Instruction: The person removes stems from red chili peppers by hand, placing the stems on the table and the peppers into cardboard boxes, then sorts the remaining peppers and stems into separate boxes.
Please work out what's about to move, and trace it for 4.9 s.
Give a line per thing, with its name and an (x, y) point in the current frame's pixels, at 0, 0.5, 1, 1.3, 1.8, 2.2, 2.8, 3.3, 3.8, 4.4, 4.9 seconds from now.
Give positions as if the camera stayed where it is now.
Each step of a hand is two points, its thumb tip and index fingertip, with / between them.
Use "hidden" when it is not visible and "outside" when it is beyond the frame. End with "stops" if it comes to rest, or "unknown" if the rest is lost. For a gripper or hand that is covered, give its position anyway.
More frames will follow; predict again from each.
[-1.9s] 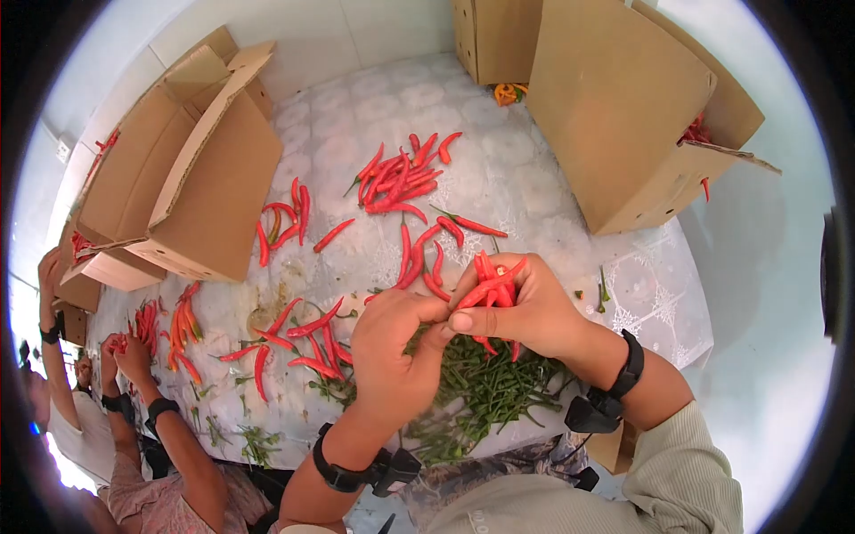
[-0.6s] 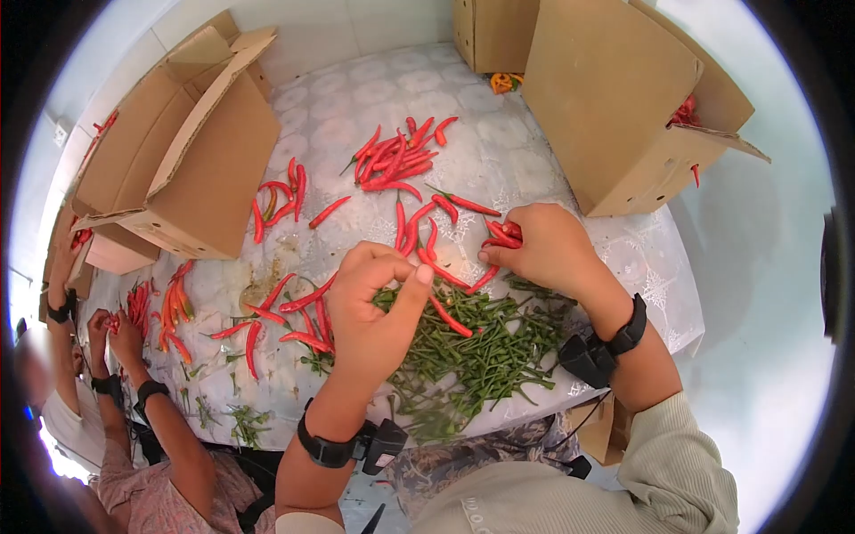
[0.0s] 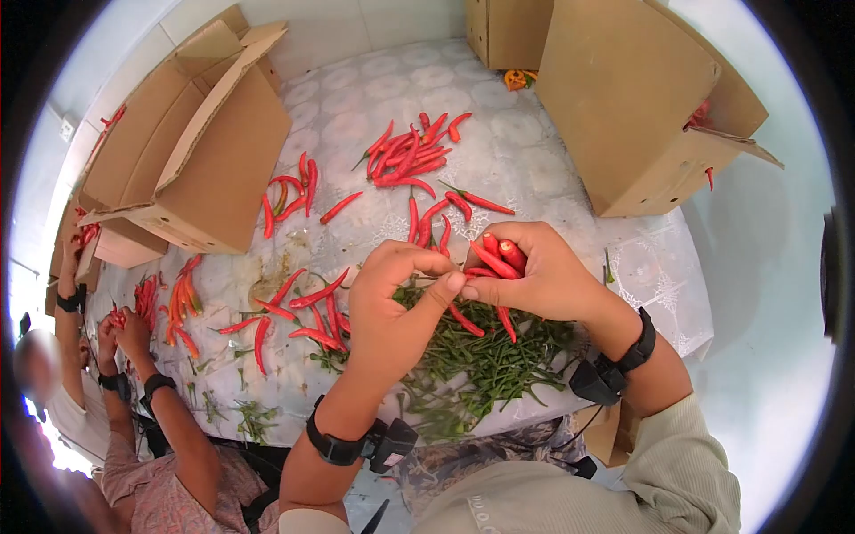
bunch of red chilies: (498, 258) (500, 268) (683, 245) (720, 12) hidden hidden hidden hidden hidden hidden hidden
long red chili with green stem: (485, 203) (485, 203) (485, 203) (485, 203) (487, 216) (488, 229) (484, 268) (486, 267) (536, 187) (464, 236) hidden
left hand: (458, 278)/(447, 269) (455, 285)/(441, 282) (457, 295)/(443, 291) (473, 319)/(462, 314) (423, 253)/(420, 248) (428, 254)/(424, 251) (457, 278)/(446, 266) (451, 282)/(441, 280) (441, 289)/(436, 292) (402, 256)/(408, 262) (404, 255)/(406, 257)
right hand: (466, 289)/(484, 273) (470, 304)/(471, 280) (636, 285)/(628, 264) outside (463, 188)/(473, 173) (496, 235)/(501, 221) (475, 284)/(480, 266) (468, 297)/(467, 274) (506, 215)/(505, 196) (451, 252)/(468, 234) (460, 261)/(470, 244)

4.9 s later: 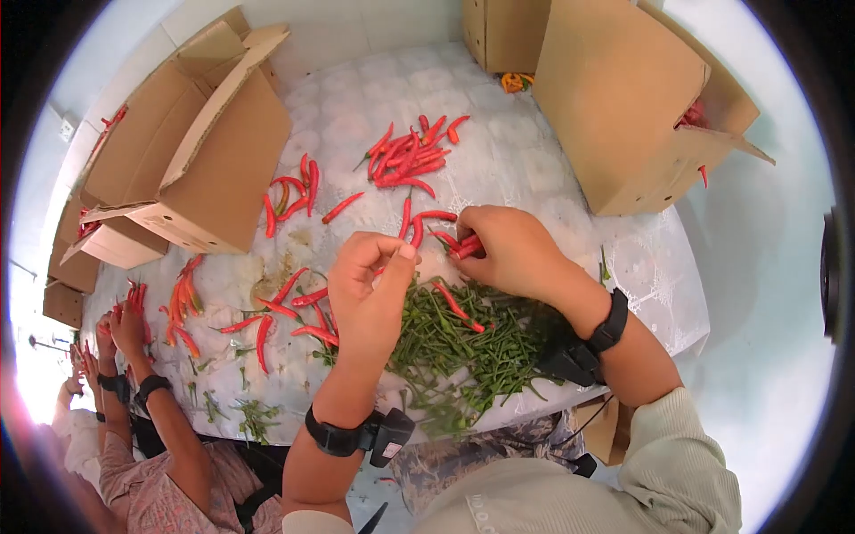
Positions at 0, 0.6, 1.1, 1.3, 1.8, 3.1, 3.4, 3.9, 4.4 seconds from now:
handful of red chilies: (406, 156) (406, 156) (406, 156) (406, 156) (406, 156) (392, 165) (435, 192) (472, 204) (488, 186)
left hand: (407, 252)/(408, 254) (443, 262)/(410, 232) (425, 258)/(415, 247) (426, 258)/(420, 246) (438, 276)/(433, 272) (424, 251)/(413, 239) (431, 257)/(422, 251) (429, 254)/(421, 252) (429, 262)/(420, 256)
right hand: (461, 259)/(470, 242) (454, 252)/(450, 256) (445, 251)/(442, 233) (449, 258)/(450, 240) (463, 282)/(459, 274) (401, 187)/(376, 148) (440, 202)/(432, 184) (496, 208)/(496, 193) (494, 197)/(498, 179)

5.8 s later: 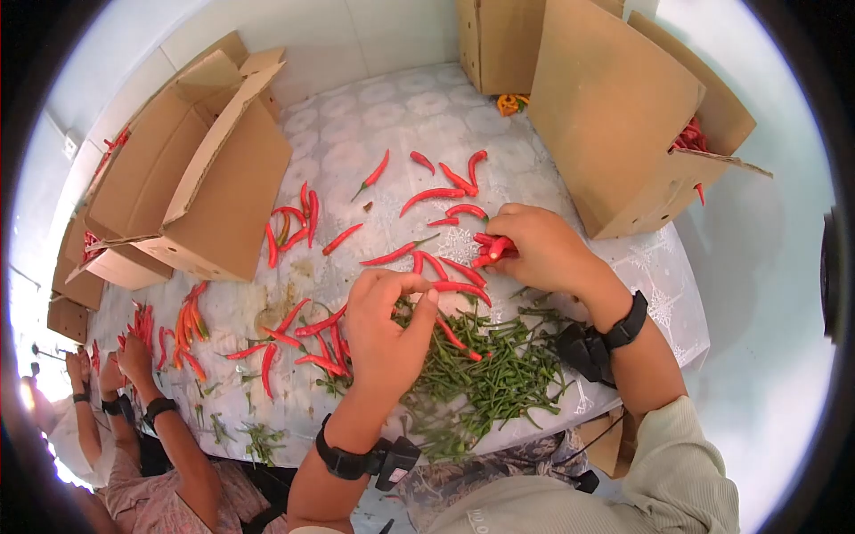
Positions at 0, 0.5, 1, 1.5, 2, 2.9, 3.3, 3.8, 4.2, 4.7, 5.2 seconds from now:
handful of red chilies: (494, 247) (502, 245) (670, 291) (721, 392) (740, 389) (727, 65) hidden hidden hidden hidden hidden
curved red chili: (466, 210) (466, 210) (466, 210) (466, 210) (466, 210) (466, 210) (466, 210) (471, 242) (454, 276) (468, 287) (523, 226)
left hand: (428, 294)/(420, 290) (430, 294)/(422, 288) (420, 288)/(413, 284) (417, 281)/(410, 276) (420, 284)/(412, 280) (403, 282)/(395, 272) (383, 289)/(368, 249) (441, 288)/(424, 272) (427, 286)/(414, 279) (429, 299)/(419, 295) (406, 303)/(404, 289)
right hand: (492, 262)/(493, 240) (495, 261)/(512, 246) (635, 296)/(636, 282) (711, 393)/(711, 390) (756, 367)/(730, 371) (710, 11)/(718, 19) (479, 219)/(470, 204) (464, 256)/(468, 241) (449, 290)/(449, 271) (440, 302)/(442, 289) (488, 223)/(484, 218)

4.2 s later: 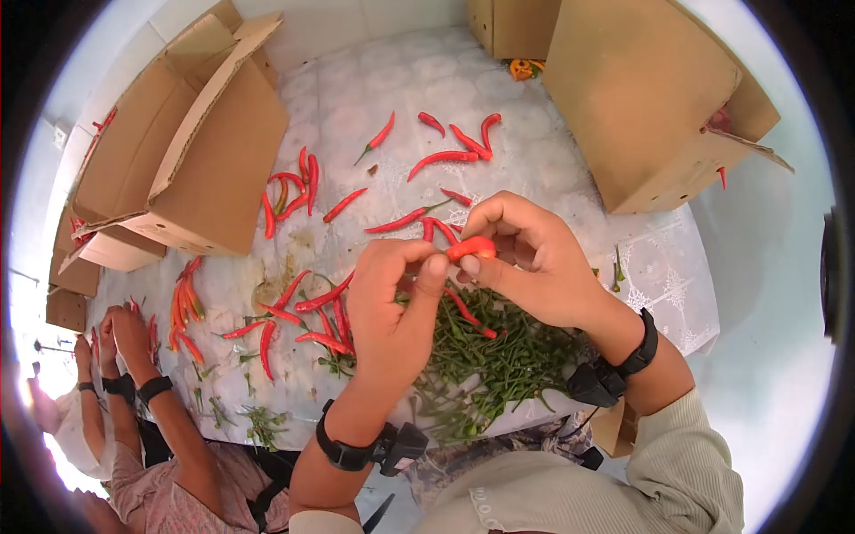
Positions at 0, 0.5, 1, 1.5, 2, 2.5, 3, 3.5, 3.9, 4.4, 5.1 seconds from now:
curved red chili: (472, 247) (487, 260) (546, 196) hidden hidden hidden hidden hidden hidden hidden hidden
small bunch of red chilies: hidden hidden hidden hidden hidden hidden (505, 206) (522, 207) (472, 276) (482, 264) (503, 223)
slender red chili with green stem: (399, 222) (399, 222) (399, 222) (399, 222) (399, 222) (399, 222) (399, 222) (399, 222) (399, 222) (399, 222) (429, 244)
thick red chili: (472, 260) (472, 260) (472, 260) (472, 260) (472, 260) (454, 267) hidden hidden hidden hidden hidden
left hand: (443, 258)/(428, 251) (446, 273)/(434, 268) (420, 278)/(418, 262) (416, 260)/(402, 246) (398, 248)/(382, 241) (389, 239)/(391, 235) (423, 258)/(411, 242) (414, 249)/(400, 241) (424, 251)/(412, 243) (418, 244)/(409, 240) (451, 253)/(433, 248)
right hand: (468, 264)/(469, 243) (461, 277)/(460, 263) (510, 190)/(505, 185) (479, 248)/(487, 232) (482, 222)/(480, 209) (470, 268)/(471, 248) (480, 231)/(481, 203) (506, 200)/(493, 198) (454, 302)/(475, 285) (464, 297)/(487, 287) (468, 232)/(465, 236)

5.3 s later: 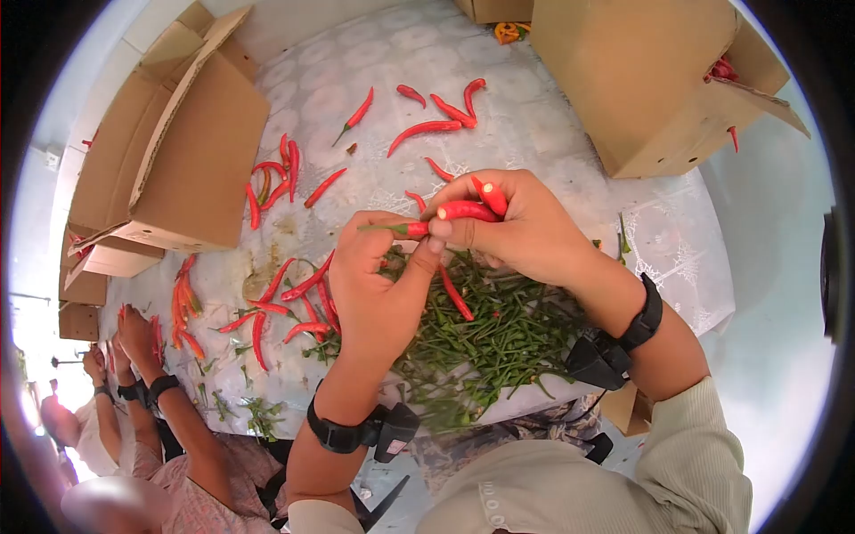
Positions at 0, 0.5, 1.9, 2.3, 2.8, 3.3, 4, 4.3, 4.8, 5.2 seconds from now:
small bunch of red chilies: (476, 204) (471, 223) (438, 90) (423, 103) (463, 74) (520, 229) hidden outside hidden hidden
slender red chili with green stem: (414, 230) (482, 271) hidden hidden hidden hidden hidden hidden hidden hidden
long arched red chili: (422, 128) (422, 128) (422, 128) (450, 131) hidden hidden hidden hidden hidden hidden
left hand: (440, 240)/(423, 233) (432, 249)/(419, 245) (419, 253)/(416, 265) (397, 240)/(396, 265) (410, 242)/(411, 259) (425, 237)/(423, 226) (405, 241)/(409, 237) (376, 230)/(376, 228) (368, 238)/(341, 202) (495, 416)/(435, 322)
right hand: (436, 224)/(432, 220) (431, 249)/(435, 252) (433, 115)/(450, 94) (418, 131)/(435, 109) (451, 97)/(474, 95) (507, 229)/(479, 227) unknown

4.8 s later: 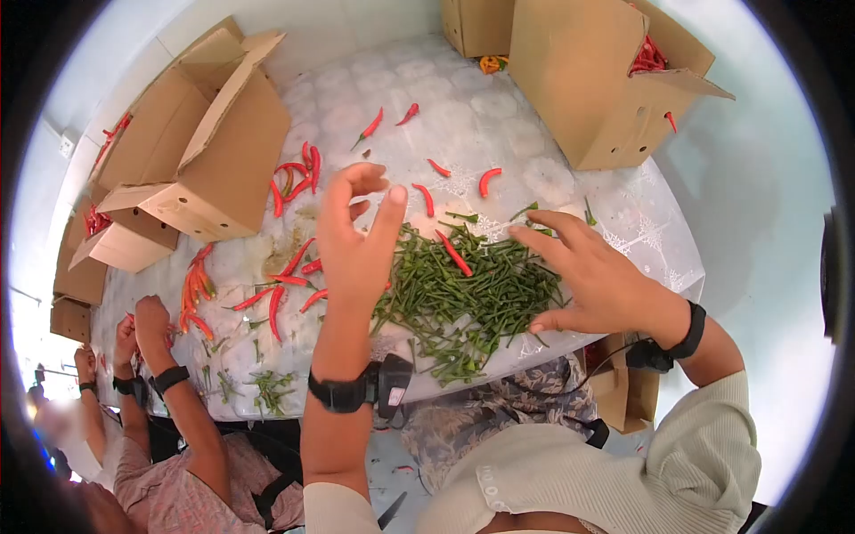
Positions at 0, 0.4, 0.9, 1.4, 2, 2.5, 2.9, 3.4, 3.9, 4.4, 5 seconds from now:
thin orange-red chili: (454, 254) (454, 254) (463, 210) (465, 213) (477, 209) (486, 206) (494, 204) (499, 180) (592, 143) (726, 160) hidden
bunch of green chili stems: (470, 294) (485, 283) (488, 241) (505, 237) (532, 226) (548, 229) (518, 224) (530, 196) (628, 167) (726, 193) hidden
left hand: (398, 190)/(375, 169) (497, 356)/(443, 264) (491, 269)/(447, 216) (398, 285)/(392, 248) (397, 269)/(399, 240) (369, 242)/(348, 204) (433, 257)/(419, 224) (453, 263)/(441, 232) (491, 255)/(485, 231) (502, 248)/(498, 226) (416, 247)/(402, 220)
right hand: (539, 322)/(522, 231) (529, 326)/(523, 234) (525, 274)/(533, 197) (438, 338)/(422, 305) (487, 269)/(488, 248) (489, 293)/(482, 197) (494, 263)/(482, 214) (527, 217)/(516, 185) (625, 169)/(623, 142) (729, 173)/(727, 175) (643, 210)/(645, 187)

